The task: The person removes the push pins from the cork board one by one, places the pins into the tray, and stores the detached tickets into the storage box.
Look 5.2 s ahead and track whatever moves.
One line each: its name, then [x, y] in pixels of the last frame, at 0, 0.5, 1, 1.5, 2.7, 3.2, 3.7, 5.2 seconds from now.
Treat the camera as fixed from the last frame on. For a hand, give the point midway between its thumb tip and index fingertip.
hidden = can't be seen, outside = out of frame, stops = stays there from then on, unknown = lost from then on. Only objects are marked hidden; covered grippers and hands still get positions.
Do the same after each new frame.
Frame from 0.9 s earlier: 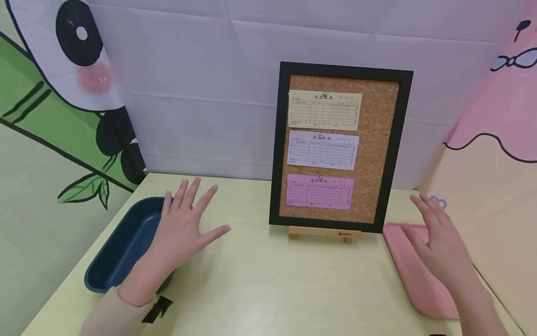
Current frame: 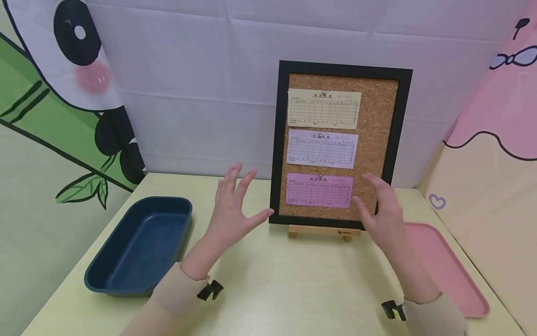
left hand: [256, 191] [271, 189] [282, 185] [284, 183] [278, 183] [281, 184] stops
right hand: [351, 187] [330, 183] [316, 179] stops

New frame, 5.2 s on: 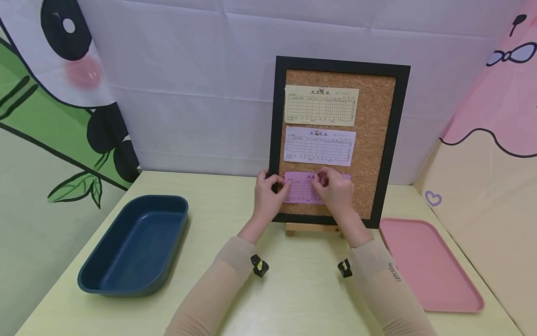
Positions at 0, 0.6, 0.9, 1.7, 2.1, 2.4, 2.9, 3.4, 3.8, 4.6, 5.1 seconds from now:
pink paper ticket: [314, 189] [314, 188] [314, 188] [315, 188] [315, 188] [313, 188] [306, 185] [299, 183] [294, 187] [266, 191] [232, 193]
small push pin: [316, 175] [316, 174] [317, 174] [318, 173] [320, 174] [323, 174] [331, 173] [346, 174] [367, 178] [416, 188] [436, 200]
left hand: [280, 184] [281, 184] [280, 184] [280, 184] [279, 185] [277, 185] [272, 183] [265, 179] [258, 179] [227, 181] [190, 182]
right hand: [310, 175] [310, 175] [311, 175] [312, 176] [313, 176] [316, 176] [325, 175] [341, 176] [363, 179] [413, 192] [430, 204]

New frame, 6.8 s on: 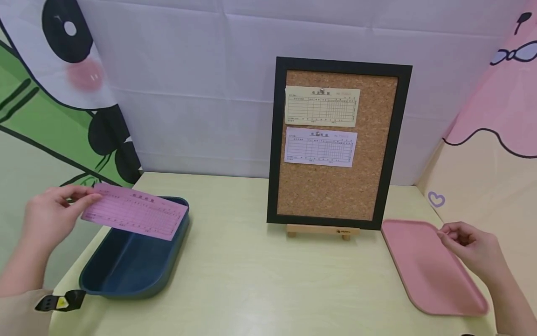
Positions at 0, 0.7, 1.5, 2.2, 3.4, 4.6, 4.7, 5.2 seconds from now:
pink paper ticket: [135, 211] [125, 223] [138, 235] [144, 251] [145, 260] stops
small push pin: [438, 232] [432, 238] [424, 246] [421, 254] stops
left hand: [91, 196] [98, 198] [130, 205] [150, 218] [159, 222] [170, 194] [172, 193] [183, 187]
right hand: [431, 235] [423, 240] [417, 246] [415, 255] [411, 252] [418, 231] [418, 229] [412, 214]

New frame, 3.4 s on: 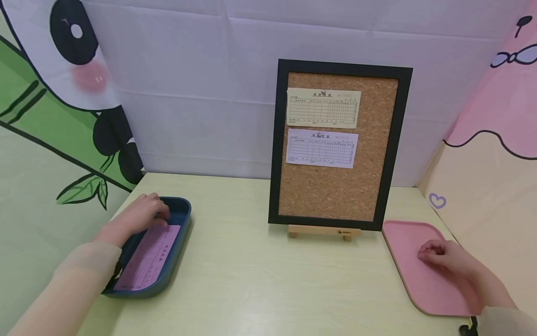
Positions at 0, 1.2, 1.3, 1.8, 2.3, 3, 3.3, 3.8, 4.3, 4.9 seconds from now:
left hand: [162, 222] [173, 194] [174, 193] [186, 187] [204, 182] [233, 174] [245, 173] [262, 173] [274, 168] [282, 156]
right hand: [412, 253] [419, 232] [419, 229] [413, 215] [399, 203] [370, 190] [358, 183] [342, 172] [329, 162] [320, 146]

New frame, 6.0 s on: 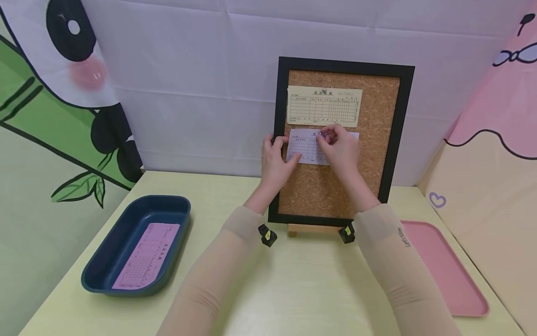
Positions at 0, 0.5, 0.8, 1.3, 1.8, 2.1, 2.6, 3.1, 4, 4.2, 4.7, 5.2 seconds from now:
white paper ticket: [319, 148] [319, 148] [318, 147] [318, 147] [318, 147] [318, 147] [317, 148] [317, 148] [318, 149] [316, 149] [310, 149] [304, 150]
small push pin: [320, 133] [319, 133] [319, 132] [320, 132] [319, 132] [319, 133] [319, 133] [319, 133] [323, 134] [325, 135] [335, 136] [352, 140]
left hand: [288, 148] [286, 149] [286, 149] [286, 149] [286, 150] [286, 149] [286, 149] [285, 150] [284, 152] [281, 151] [278, 153] [270, 156]
right hand: [312, 134] [313, 133] [314, 134] [314, 134] [313, 133] [313, 134] [314, 133] [314, 133] [316, 135] [319, 136] [329, 138] [348, 141]

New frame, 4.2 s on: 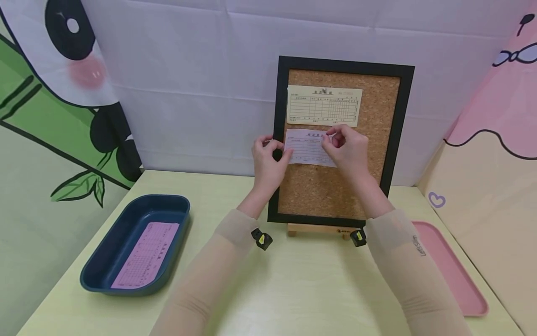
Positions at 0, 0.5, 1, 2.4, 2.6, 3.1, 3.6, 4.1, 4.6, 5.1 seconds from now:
white paper ticket: [316, 148] [310, 149] [304, 150] [264, 168] [251, 172] [218, 183] [188, 192] [162, 198] [145, 206] [137, 218]
small push pin: [326, 134] [335, 136] [352, 140] [418, 176] [426, 183] [437, 198] [441, 212] [437, 223] [434, 229] [431, 237]
left hand: [281, 151] [278, 153] [270, 155] [221, 169] [207, 172] [174, 181] [143, 186] [118, 188] [107, 192] [105, 199]
right hand: [319, 136] [329, 138] [348, 141] [413, 177] [421, 184] [431, 201] [436, 214] [430, 226] [427, 230] [424, 238]

